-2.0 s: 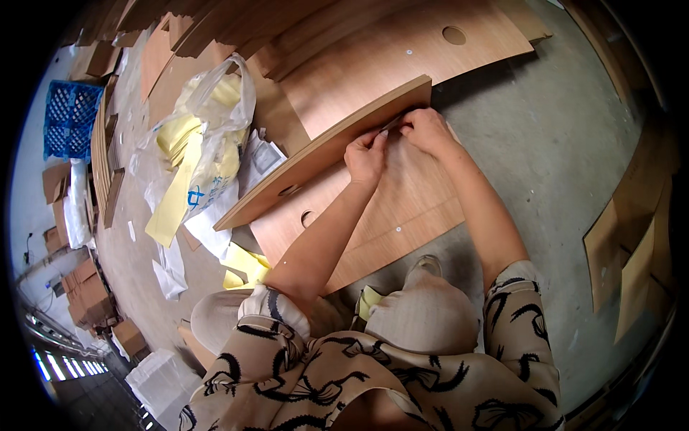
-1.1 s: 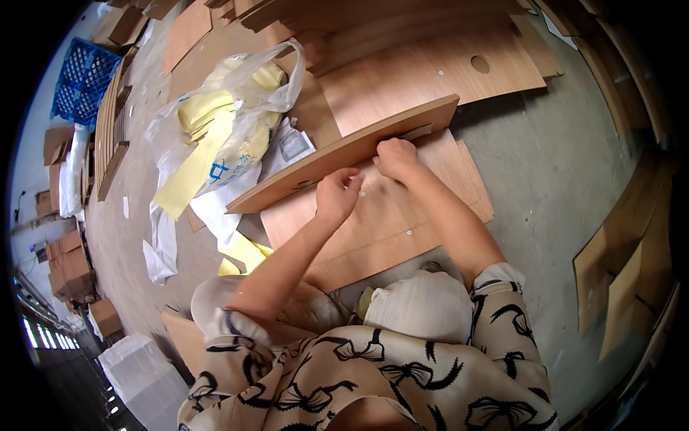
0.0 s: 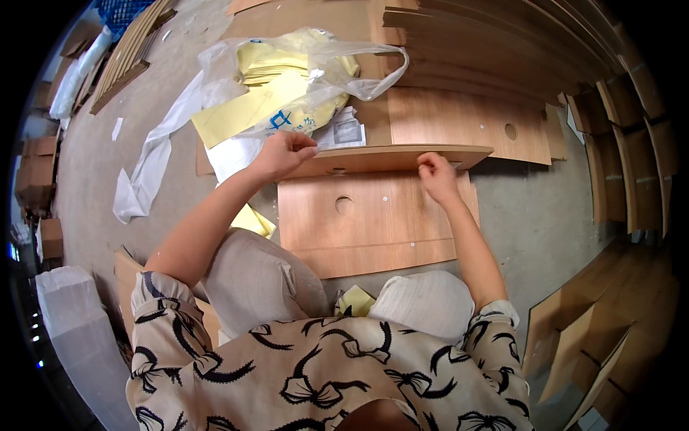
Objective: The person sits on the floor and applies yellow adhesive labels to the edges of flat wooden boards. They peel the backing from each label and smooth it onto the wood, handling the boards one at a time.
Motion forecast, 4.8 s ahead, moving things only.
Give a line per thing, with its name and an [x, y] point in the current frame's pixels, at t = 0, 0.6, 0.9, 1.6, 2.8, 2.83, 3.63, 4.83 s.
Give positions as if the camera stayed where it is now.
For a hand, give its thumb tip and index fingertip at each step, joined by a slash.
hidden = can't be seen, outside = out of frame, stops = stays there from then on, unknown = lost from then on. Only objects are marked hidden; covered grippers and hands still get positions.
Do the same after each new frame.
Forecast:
bunch of wooden boards with round hole: [385, 159] [383, 161] [383, 157] [379, 151] [373, 156] [371, 156] [377, 157] [377, 157]
yellow-backed strip of warning labels: hidden hidden hidden hidden [246, 89] [241, 91] [416, 139] [422, 221]
left hand: [313, 150]/[310, 147] [318, 156]/[300, 157] [318, 154]/[300, 155] [317, 151]/[298, 155] [226, 89]/[221, 94] [224, 87]/[219, 90] [375, 91]/[360, 73] [432, 190]/[439, 183]
right hand: [426, 166]/[424, 160] [457, 151]/[461, 160] [455, 162]/[459, 168] [437, 177]/[438, 159] [413, 182]/[414, 170] [407, 176]/[408, 165] [439, 186]/[435, 174] [435, 220]/[434, 195]

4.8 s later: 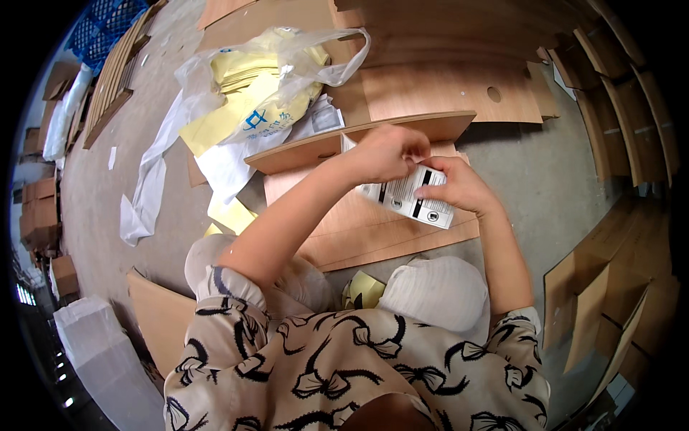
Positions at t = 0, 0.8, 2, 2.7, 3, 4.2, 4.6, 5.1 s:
yellow-backed strip of warning labels: [409, 194] [431, 169] [420, 188] [421, 174] [418, 174] [399, 194] [395, 195] [374, 173]
left hand: [413, 160]/[418, 152] [423, 165]/[414, 116] [418, 170]/[424, 134] [412, 175]/[430, 132] [409, 176]/[425, 133] [396, 159]/[392, 140] [397, 164]/[394, 145] [363, 147]/[365, 137]
right hand: [422, 191]/[419, 167] [443, 190]/[441, 177] [430, 164]/[430, 153] [431, 168]/[429, 160] [430, 168]/[430, 162] [415, 170]/[414, 162] [417, 175]/[416, 168] [429, 202]/[432, 196]

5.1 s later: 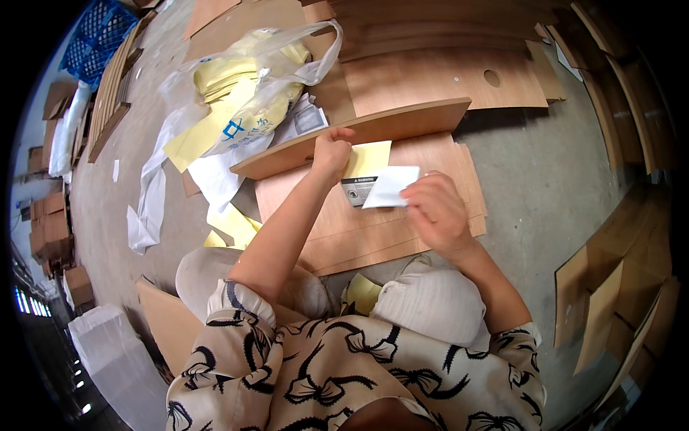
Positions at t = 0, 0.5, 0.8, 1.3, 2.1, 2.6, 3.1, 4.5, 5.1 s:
yellow-backed strip of warning labels: [364, 172] [399, 203] [419, 180] [420, 179] [385, 182] [357, 187] [351, 187] [403, 181] [364, 198]
white warning label: [392, 186] [419, 153] [430, 136] [428, 129] [429, 127] [424, 130] [424, 130] hidden hidden
left hand: [350, 145]/[352, 135] [423, 157]/[420, 142] [418, 139]/[416, 139] [414, 136]/[413, 135] [370, 155]/[363, 152] [347, 161]/[332, 129] [340, 168]/[332, 127] [393, 178]/[403, 155] [352, 171]/[358, 164]
right hand: [416, 205]/[417, 199] [438, 152]/[435, 148] [469, 136]/[473, 128] [423, 142]/[424, 141] [397, 141]/[402, 142] [457, 121]/[459, 119] [435, 131]/[433, 109] [420, 169]/[419, 155] [407, 195]/[407, 188]

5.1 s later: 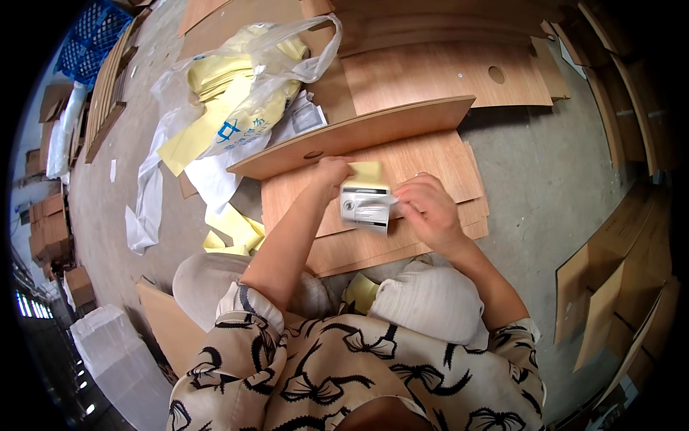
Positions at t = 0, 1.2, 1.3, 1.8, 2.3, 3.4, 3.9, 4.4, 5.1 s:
yellow-backed strip of warning labels: [365, 197] [396, 181] [397, 181] [352, 196] [300, 207] [366, 191] [379, 158] [412, 189] [378, 182]
white warning label: [382, 200] [422, 130] [423, 129] [436, 124] [422, 129] hidden hidden hidden hidden
left hand: [352, 170]/[358, 162] [418, 131]/[412, 131] [418, 131]/[411, 131] [366, 141]/[354, 119] [354, 176]/[356, 129] [369, 133]/[359, 128] [352, 112]/[353, 120] [405, 194]/[416, 162] [368, 173]/[377, 167]
right hand: [410, 198]/[410, 191] [432, 136]/[432, 132] [432, 133]/[433, 130] [402, 141]/[405, 138] [442, 125]/[441, 109] [414, 182]/[419, 178] [397, 164]/[392, 154] [434, 137]/[432, 137] [410, 204]/[411, 199]

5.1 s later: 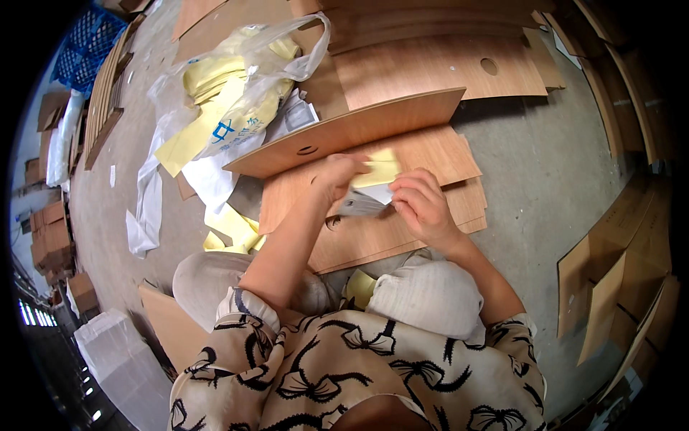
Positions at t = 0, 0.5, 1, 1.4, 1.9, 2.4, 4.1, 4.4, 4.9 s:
yellow-backed strip of warning labels: [371, 178] [394, 178] [405, 170] [400, 175] [382, 188] [346, 201] [402, 173] [404, 167] [383, 193]
white warning label: [376, 193] [413, 136] [428, 120] [413, 120] [416, 118] hidden hidden hidden hidden
left hand: [361, 169]/[370, 162] [406, 134]/[401, 129] [411, 125]/[404, 124] [393, 131]/[387, 132] [380, 137]/[369, 114] [352, 150]/[346, 109] [389, 160]/[408, 164] [389, 150]/[409, 166] [347, 156]/[356, 153]
right hand: [402, 197]/[402, 192] [425, 133]/[422, 127] [425, 137]/[425, 134] [425, 122]/[425, 117] [424, 113]/[425, 109] [416, 125]/[412, 98] [413, 183]/[412, 175] [411, 182]/[411, 175] [442, 148]/[442, 139]

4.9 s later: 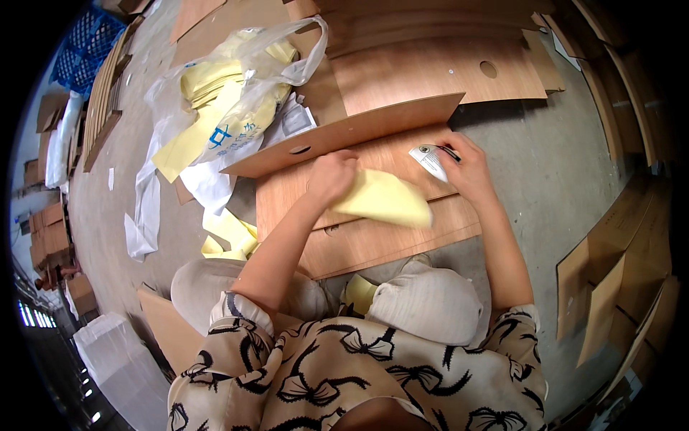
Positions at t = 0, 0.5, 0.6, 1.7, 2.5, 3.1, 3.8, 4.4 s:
bunch of wooden boards with round hole: [344, 133] [344, 133] [344, 133] [342, 137] [362, 174] [355, 182] [368, 214] [368, 201]
stack of thin wooden panels: [371, 241] [371, 241] [371, 241] [371, 241] [371, 241] [371, 241] [375, 226] [376, 218]
yellow-backed strip of warning labels: [382, 198] [410, 190] [411, 187] [387, 194] [253, 262] [286, 254] [307, 260] [296, 249]
white warning label: [431, 161] [416, 131] [421, 129] hidden hidden hidden hidden hidden
left hand: [346, 161]/[354, 158] [407, 138]/[403, 135] [404, 135]/[401, 134] [391, 145]/[391, 124] [255, 197]/[256, 185] [268, 222]/[263, 224] [290, 238]/[292, 243] [284, 223]/[293, 236]
right hand: [441, 154]/[442, 144] [433, 136]/[430, 123] [441, 133]/[442, 121] [401, 133]/[403, 128] [452, 137]/[460, 127] [456, 159]/[462, 147] [463, 191]/[482, 187] [475, 167]/[491, 181]

